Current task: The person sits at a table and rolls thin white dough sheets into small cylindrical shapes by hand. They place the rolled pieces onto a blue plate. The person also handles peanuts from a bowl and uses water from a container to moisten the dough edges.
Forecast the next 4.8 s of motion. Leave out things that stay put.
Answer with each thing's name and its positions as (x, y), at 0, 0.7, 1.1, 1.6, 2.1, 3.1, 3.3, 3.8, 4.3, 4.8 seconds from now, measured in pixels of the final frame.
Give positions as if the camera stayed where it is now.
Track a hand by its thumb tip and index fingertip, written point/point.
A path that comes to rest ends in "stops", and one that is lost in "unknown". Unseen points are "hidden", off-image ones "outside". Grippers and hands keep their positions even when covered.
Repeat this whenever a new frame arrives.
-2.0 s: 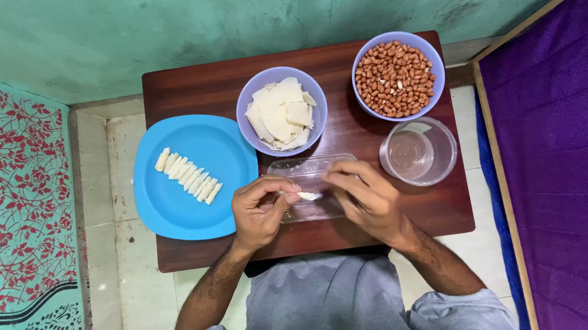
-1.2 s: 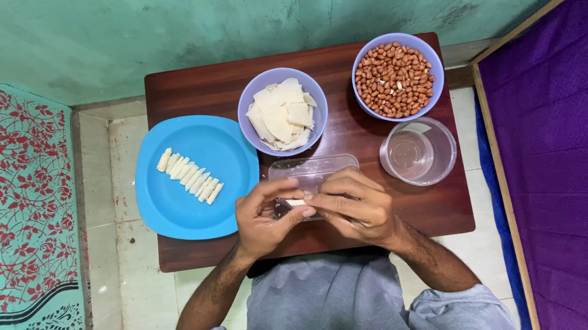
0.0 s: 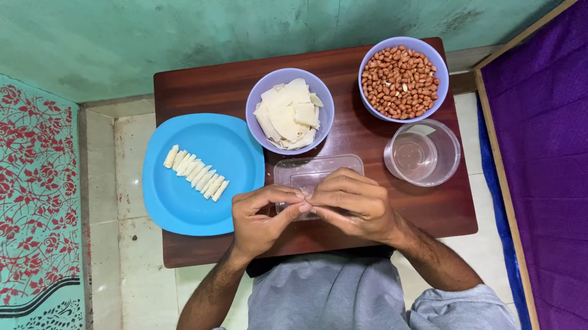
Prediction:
rolled white dough piece: (305, 201) (273, 213) (227, 203) (220, 197) (221, 197) (221, 194) (222, 195) (227, 202) (322, 205) (334, 194)
left hand: (308, 204)/(302, 200) (273, 216)/(269, 213) (224, 208)/(222, 208) (217, 202)/(216, 202) (217, 203)/(214, 201) (219, 201)/(216, 200) (220, 202)/(218, 201) (229, 202)/(227, 202) (318, 207)/(317, 205) (332, 197)/(329, 195)
right hand: (310, 203)/(310, 205) (276, 212)/(274, 209) (236, 198)/(236, 199) (227, 191)/(230, 190) (228, 191)/(231, 189) (223, 188)/(230, 189) (227, 189)/(234, 190) (235, 200)/(240, 199) (322, 202)/(315, 189) (338, 189)/(330, 176)

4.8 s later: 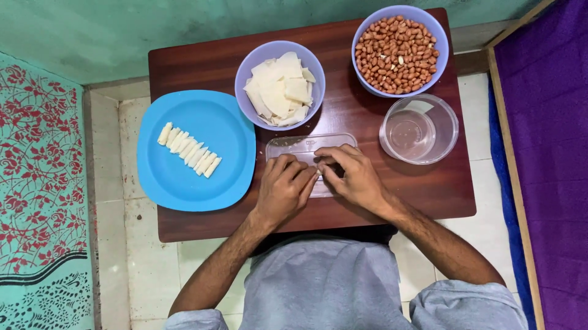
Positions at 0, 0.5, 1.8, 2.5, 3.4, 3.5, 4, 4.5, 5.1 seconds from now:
left hand: (316, 174)/(314, 172) (322, 182)/(320, 179) (319, 182)/(321, 179) (317, 190)/(321, 160) (318, 179)/(318, 176) (318, 178)/(318, 173) (318, 173)/(317, 170) (317, 170)/(315, 168) (315, 165)/(313, 165)
right hand: (324, 166)/(315, 152) (325, 164)/(316, 154) (329, 178)/(327, 175) (324, 184)/(323, 179) (325, 179)/(327, 178) (325, 178)/(327, 177) (326, 175)/(330, 174) (325, 171)/(327, 170) (321, 165)/(326, 166)

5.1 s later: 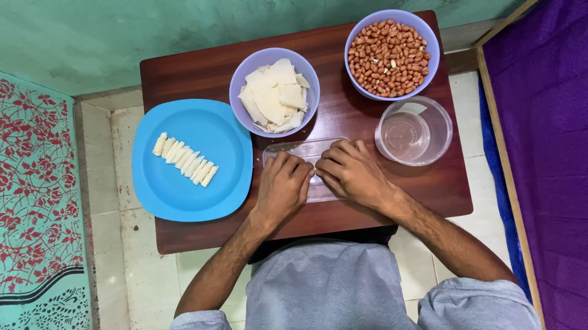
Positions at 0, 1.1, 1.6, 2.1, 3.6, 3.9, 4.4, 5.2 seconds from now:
rolled white dough piece: (314, 170) hidden (310, 180) (297, 183) (241, 204) (237, 197) (225, 181) (202, 190)
left hand: (313, 170)/(310, 170) (310, 167)/(307, 164) (308, 183)/(311, 180) (296, 182)/(296, 182) (253, 206)/(243, 199) (237, 203)/(229, 208) (242, 209)/(230, 203) (199, 193)/(198, 190)
right hand: (318, 169)/(324, 170) (316, 166)/(317, 165) (315, 184)/(311, 186) (302, 185)/(298, 182) (254, 202)/(255, 206) (245, 203)/(240, 187) (234, 183)/(228, 177) (217, 187)/(213, 183)

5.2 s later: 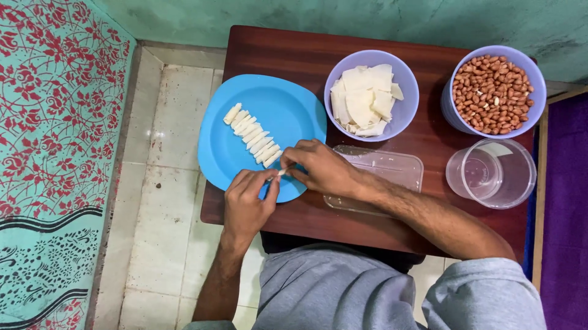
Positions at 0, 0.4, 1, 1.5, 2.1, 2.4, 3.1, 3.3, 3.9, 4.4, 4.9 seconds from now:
rolled white dough piece: (280, 173) (280, 168) (276, 161) (279, 159) hidden hidden (288, 157) stops
thin white dough sheet: (383, 104) (383, 104) (383, 104) (383, 104) (383, 104) (383, 102) (394, 84) (398, 85) (403, 81) (400, 89) (408, 87)
left hand: (276, 175)/(276, 173) (275, 173)/(276, 170) (271, 167)/(270, 168) (275, 169)/(273, 168) (340, 136)/(339, 134) (358, 112)/(367, 85) (392, 82)/(390, 78) (395, 87)/(394, 74) (366, 85)/(369, 72) (398, 78)/(402, 66) (396, 78)/(398, 69)
right hand: (288, 173)/(287, 169) (287, 167)/(289, 168) (283, 158)/(290, 161) (285, 158)/(290, 160) (385, 138)/(390, 134) (387, 118)/(390, 99) (406, 95)/(400, 60) (394, 100)/(402, 58) (418, 83)/(414, 68) (419, 88)/(414, 84) (432, 83)/(422, 75)

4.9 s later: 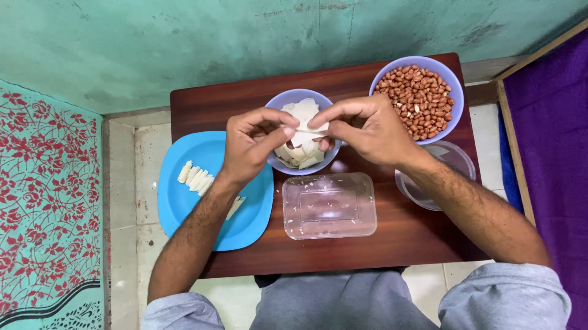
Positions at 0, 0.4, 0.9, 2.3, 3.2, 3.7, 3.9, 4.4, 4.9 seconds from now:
thin white dough sheet: (310, 131) (290, 122) (263, 117) (268, 122) (267, 126) (264, 126) (268, 128) (268, 136) (270, 141)
left hand: (293, 128)/(294, 119) (279, 122)/(276, 117) (261, 120)/(254, 112) (257, 122)/(251, 108) (258, 124)/(253, 109) (252, 121)/(262, 117) (257, 123)/(268, 120) (266, 134)/(276, 128) (283, 145)/(280, 133)
right hand: (323, 127)/(310, 123) (314, 121)/(306, 127) (271, 141)/(274, 133) (310, 140)/(308, 130) (296, 136)/(301, 135) (301, 167)/(305, 159) (302, 163)/(304, 158) (296, 144)/(294, 142) (292, 135)/(290, 139)

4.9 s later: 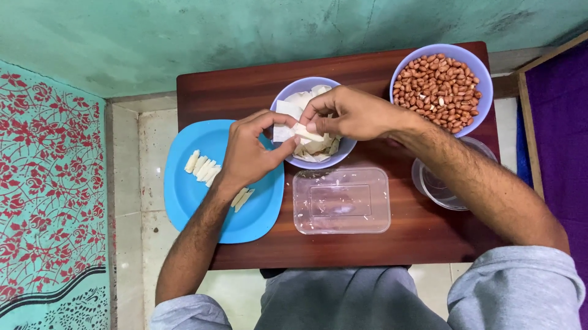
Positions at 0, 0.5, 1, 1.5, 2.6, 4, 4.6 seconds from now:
thin white dough sheet: (283, 133) (281, 135) (284, 127) (298, 134) (356, 190) (360, 203) (362, 203)
left hand: (297, 138)/(295, 125) (293, 131)/(291, 132) (290, 131)/(293, 128) (301, 139)/(304, 111) (345, 202)/(352, 215) (359, 216)/(356, 216) (359, 217)/(356, 210)
right hand: (307, 127)/(305, 132) (304, 139)/(302, 125) (323, 140)/(320, 142) (324, 141)/(315, 136) (371, 202)/(366, 193) (364, 215)/(360, 209) (367, 215)/(362, 210)

